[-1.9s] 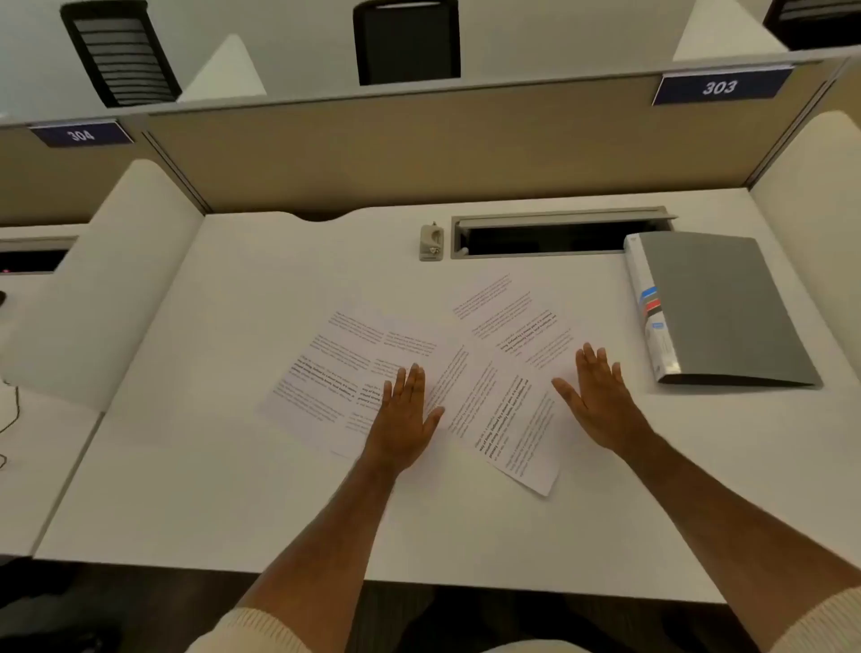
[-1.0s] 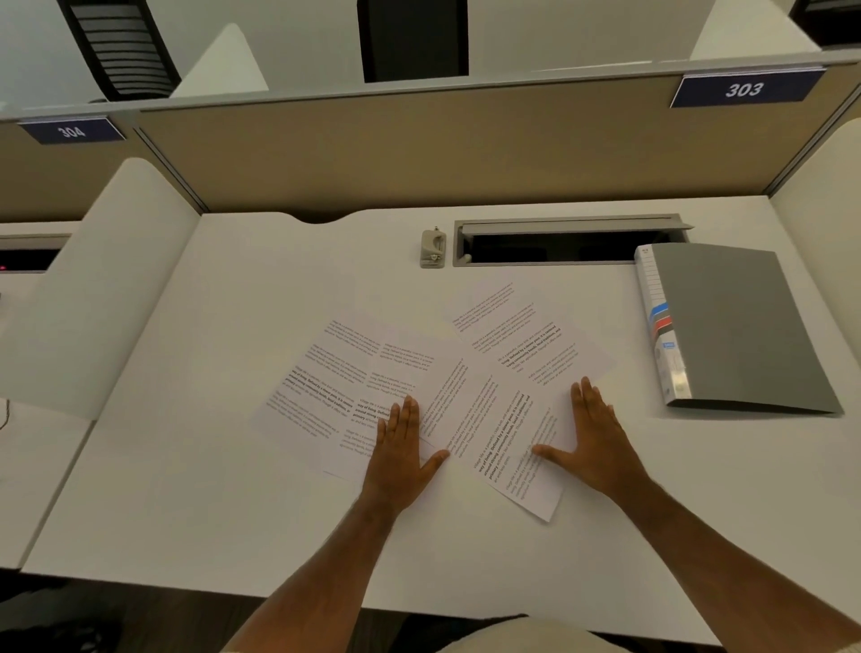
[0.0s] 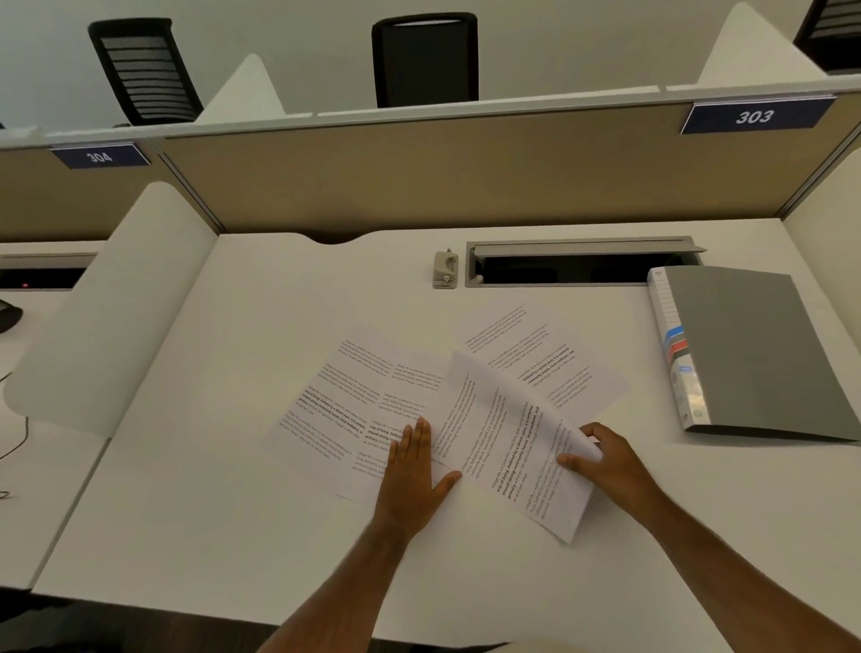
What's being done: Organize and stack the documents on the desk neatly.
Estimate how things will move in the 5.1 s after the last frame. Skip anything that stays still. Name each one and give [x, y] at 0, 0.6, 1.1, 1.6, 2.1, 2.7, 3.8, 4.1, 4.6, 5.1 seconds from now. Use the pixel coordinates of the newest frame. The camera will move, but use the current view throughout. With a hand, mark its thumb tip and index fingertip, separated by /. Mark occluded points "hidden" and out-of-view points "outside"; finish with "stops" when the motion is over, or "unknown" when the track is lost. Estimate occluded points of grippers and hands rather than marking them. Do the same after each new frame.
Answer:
printed paper sheet: [511, 444] [515, 390] [457, 386] [401, 393] [410, 402] [451, 424] hidden hidden hidden hidden
printed paper sheet: [541, 357] [541, 357] [541, 357] [541, 357] [520, 338] [486, 347] [474, 431] [518, 413] [627, 380] [664, 370]
left hand: [457, 470]/[420, 420] [463, 427]/[441, 391] [441, 399]/[415, 375] [378, 409]/[351, 383] [385, 411]/[364, 386] [422, 430]/[409, 397] [455, 441]/[450, 404] [480, 428]/[485, 399] [538, 373]/[548, 349] [553, 361]/[560, 344]
right hand: [556, 459]/[573, 442] [561, 427]/[574, 414] [521, 433]/[530, 414] [538, 438]/[551, 389] [548, 423]/[560, 389] [511, 418]/[526, 391] [523, 445]/[548, 416] [564, 419]/[571, 408] [622, 387]/[635, 361] [635, 378]/[645, 357]

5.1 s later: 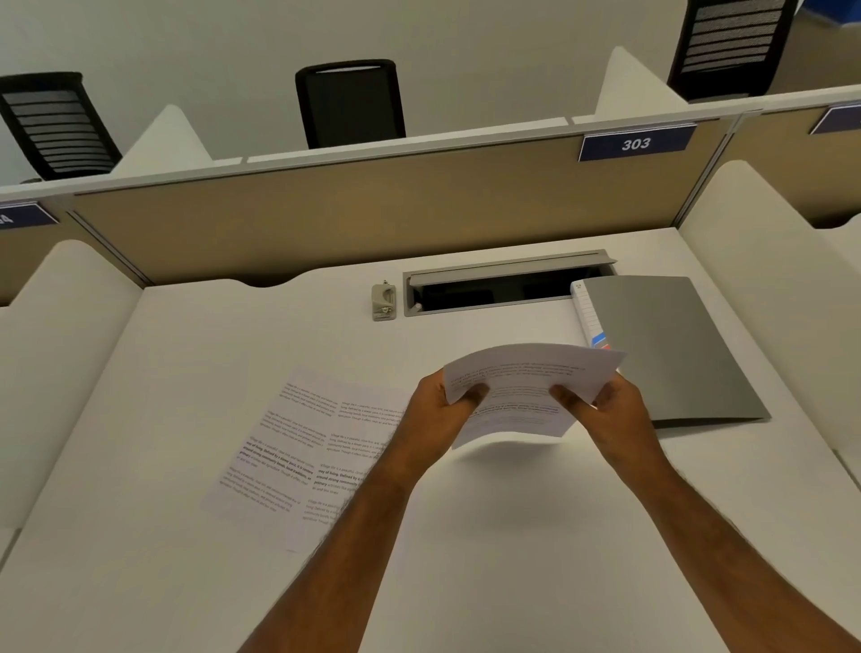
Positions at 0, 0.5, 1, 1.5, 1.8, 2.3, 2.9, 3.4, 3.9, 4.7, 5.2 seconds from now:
printed paper sheet: [527, 390] [528, 409] [500, 402] [471, 461] [460, 474] [438, 471] [443, 468] [469, 462] [474, 437] hidden hidden
printed paper sheet: [350, 460] [350, 460] [350, 460] [350, 460] [350, 460] [306, 482] [312, 481] [296, 464] [332, 443] [397, 446] [397, 376]
left hand: [480, 382]/[485, 364] [484, 409]/[488, 396] [472, 411]/[473, 398] [384, 450]/[368, 436] [352, 472]/[314, 463] [357, 478]/[313, 469] [354, 480]/[330, 467] [362, 442]/[338, 416] [402, 432]/[373, 400] [409, 456]/[394, 429] [398, 394]/[396, 373]
right hand: [557, 388]/[565, 367] [547, 410]/[560, 387] [534, 418]/[548, 394] [507, 458]/[521, 435] [501, 468]/[516, 445] [485, 464]/[500, 442] [488, 461]/[505, 438] [508, 457]/[523, 435] [494, 449]/[506, 428] [478, 425]/[478, 410] [480, 387]/[489, 363]

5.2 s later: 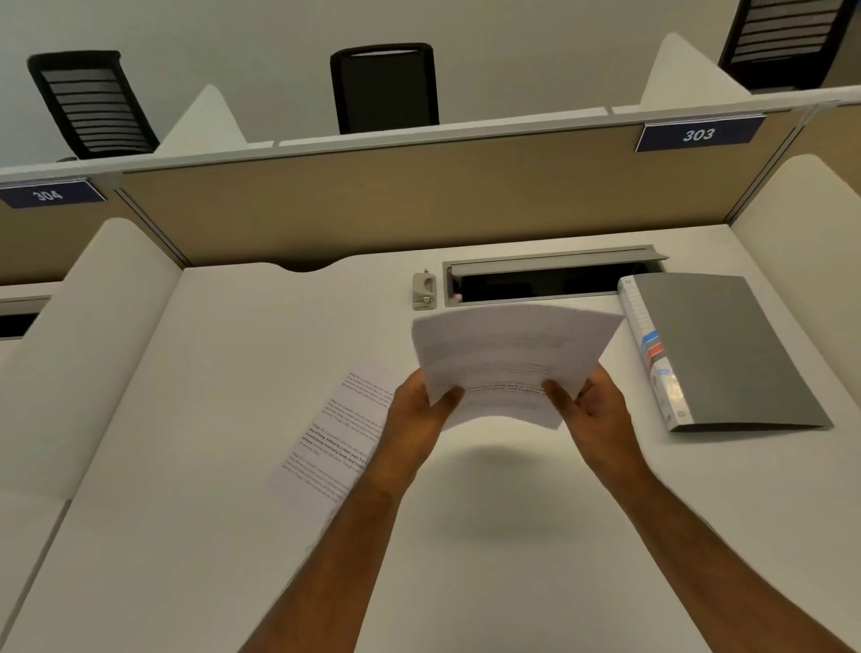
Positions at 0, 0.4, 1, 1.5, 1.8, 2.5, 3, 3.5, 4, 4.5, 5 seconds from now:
printed paper sheet: [504, 366] [510, 390] [517, 400] [505, 386] [505, 407] [503, 411] [506, 417] [514, 426] [521, 435] [539, 433] hidden
printed paper sheet: [340, 444] [340, 444] [340, 444] [340, 444] [340, 444] [355, 438] [361, 439] [358, 438] [368, 409] [433, 425] [486, 424]
left hand: [459, 384]/[457, 363] [465, 384]/[466, 365] [479, 397]/[480, 379] [453, 381]/[442, 369] [405, 391]/[395, 378] [356, 422]/[318, 404] [355, 426]/[319, 415] [342, 421]/[329, 422] [359, 385]/[340, 373] [414, 394]/[396, 379] [444, 405]/[436, 395]
right hand: [547, 381]/[554, 357] [547, 388]/[552, 365] [544, 407]/[552, 383] [532, 400]/[541, 373] [529, 410]/[540, 384] [526, 410]/[536, 387] [532, 414]/[542, 392] [540, 423]/[552, 401] [548, 435]/[561, 409] [535, 432]/[540, 404] [525, 404]/[522, 389]

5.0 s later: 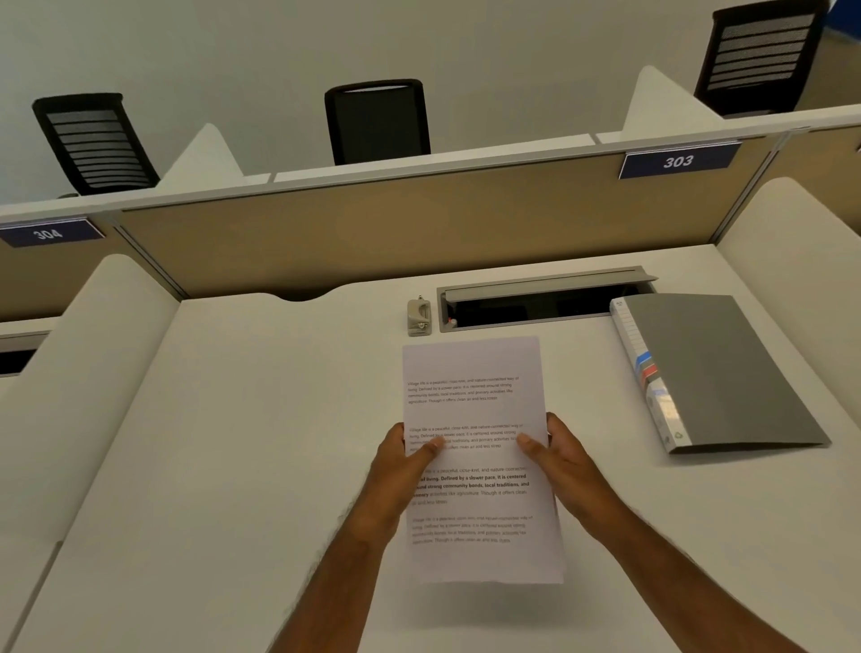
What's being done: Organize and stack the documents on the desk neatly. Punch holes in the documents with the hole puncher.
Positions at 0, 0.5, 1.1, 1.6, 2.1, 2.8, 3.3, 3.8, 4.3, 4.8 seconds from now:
printed paper sheet: [479, 458] [488, 390] [491, 418] [494, 419] [494, 413] [497, 386] [501, 384] [495, 375] [496, 376] [508, 386]
small grey hole puncher: [418, 316] [418, 316] [418, 316] [418, 316] [418, 316] [418, 316] [418, 316] [418, 316] [419, 318] [414, 344]
left hand: [439, 435]/[431, 424] [449, 400]/[438, 376] [455, 409]/[450, 395] [462, 425]/[456, 399] [463, 430]/[460, 410] [459, 395]/[444, 388] [432, 353]/[423, 348] [421, 313]/[406, 311] [416, 313]/[409, 311] [407, 342]/[406, 337]
right hand: [521, 432]/[518, 416] [528, 407]/[534, 378] [524, 415]/[529, 392] [525, 419]/[529, 399] [520, 422]/[521, 401] [521, 394]/[527, 379] [523, 393]/[530, 376] [516, 389]/[523, 374] [518, 389]/[525, 375] [531, 396]/[539, 381]

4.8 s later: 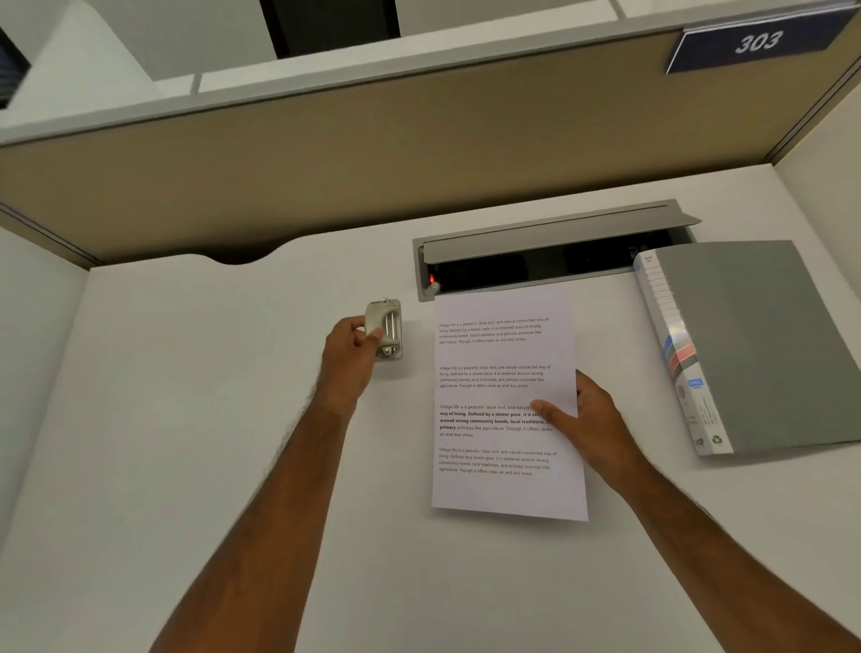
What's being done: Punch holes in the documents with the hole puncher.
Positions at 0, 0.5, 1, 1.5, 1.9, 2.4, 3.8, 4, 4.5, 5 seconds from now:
printed paper sheet: [507, 401] [512, 451] [517, 492] [511, 503] [497, 497] [485, 497] [467, 494] stops
small grey hole puncher: [383, 330] [386, 415] [396, 493] [398, 508] [398, 506] [397, 506] [400, 503] stops
left hand: [374, 331]/[372, 323] [377, 426]/[373, 413] [388, 502]/[386, 494] [394, 514]/[390, 507] [395, 512]/[388, 507] [395, 511]/[388, 505] [382, 442]/[381, 452] [370, 449]/[379, 452] [369, 456]/[378, 444] [367, 457]/[380, 442]
right hand: [536, 402]/[546, 377] [543, 452]/[553, 420] [549, 491]/[558, 453] [539, 502]/[547, 460] [524, 496]/[531, 457] [512, 496]/[516, 459] [492, 487]/[499, 455] stops

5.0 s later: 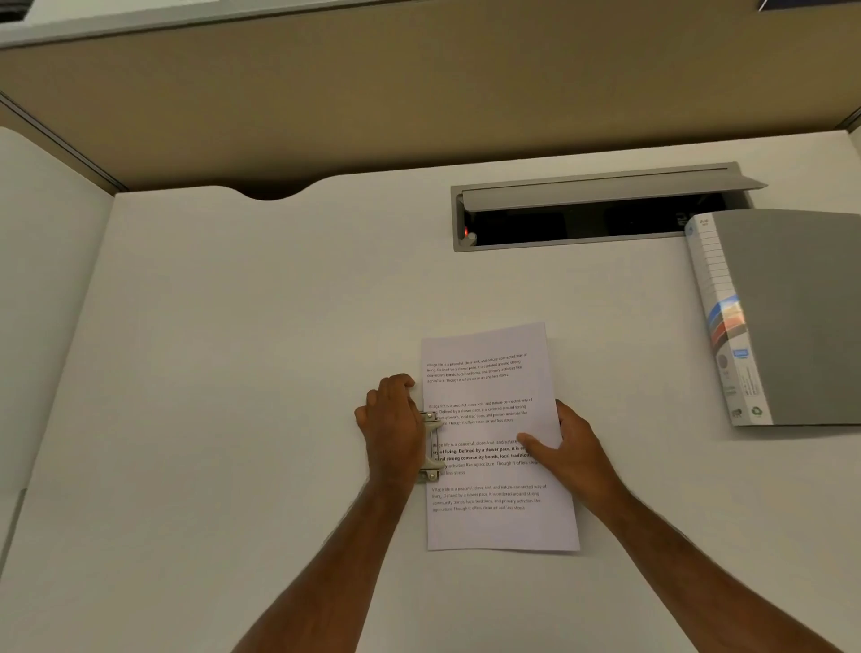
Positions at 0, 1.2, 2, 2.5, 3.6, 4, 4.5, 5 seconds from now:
printed paper sheet: [495, 438] [496, 439] [531, 450] [541, 443] [539, 387] [538, 383] [536, 383] [530, 390]
small grey hole puncher: [428, 447] [429, 449] [431, 460] [432, 449] [415, 242] [421, 227] [419, 226] [426, 224]
left hand: [396, 402]/[409, 388] [402, 401]/[413, 395] [421, 431]/[416, 434] [421, 425]/[417, 419] [403, 232]/[400, 225] [411, 210]/[408, 210] [410, 209]/[391, 209] [441, 291]/[425, 281]
right hand: [521, 437]/[527, 407] [522, 437]/[528, 404] [557, 448]/[564, 414] [568, 442]/[575, 407] [566, 383]/[574, 358] [566, 382]/[573, 358] [565, 383]/[572, 358] [560, 392]/[567, 365]

